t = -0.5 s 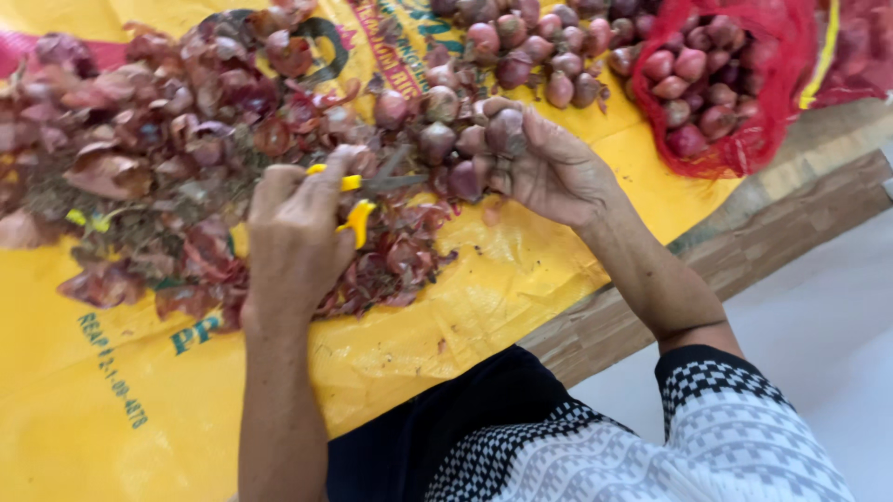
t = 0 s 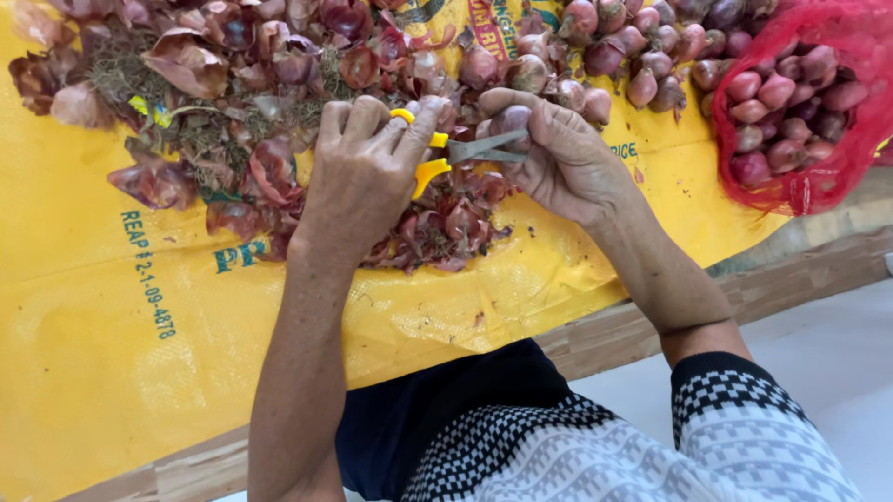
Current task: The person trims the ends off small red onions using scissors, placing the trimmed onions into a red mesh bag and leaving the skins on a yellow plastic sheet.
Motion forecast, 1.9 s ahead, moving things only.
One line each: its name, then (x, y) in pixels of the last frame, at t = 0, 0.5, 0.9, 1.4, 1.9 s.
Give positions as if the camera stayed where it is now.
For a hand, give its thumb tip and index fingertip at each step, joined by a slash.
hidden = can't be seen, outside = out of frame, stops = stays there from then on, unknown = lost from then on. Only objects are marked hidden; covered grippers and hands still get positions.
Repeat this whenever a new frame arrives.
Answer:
yellow-handled scissors: (449, 152) (430, 134) (435, 123) (422, 113) (436, 133)
small red onion: (512, 128) (526, 95) (504, 111) (510, 96) (498, 117)
left hand: (435, 151)/(435, 96) (419, 135)/(403, 67) (434, 125)/(409, 65) (413, 139)/(389, 64) (427, 143)/(417, 108)
right hand: (537, 114)/(487, 100) (555, 94)/(506, 64) (515, 129)/(512, 82) (535, 99)/(518, 63) (526, 116)/(489, 86)

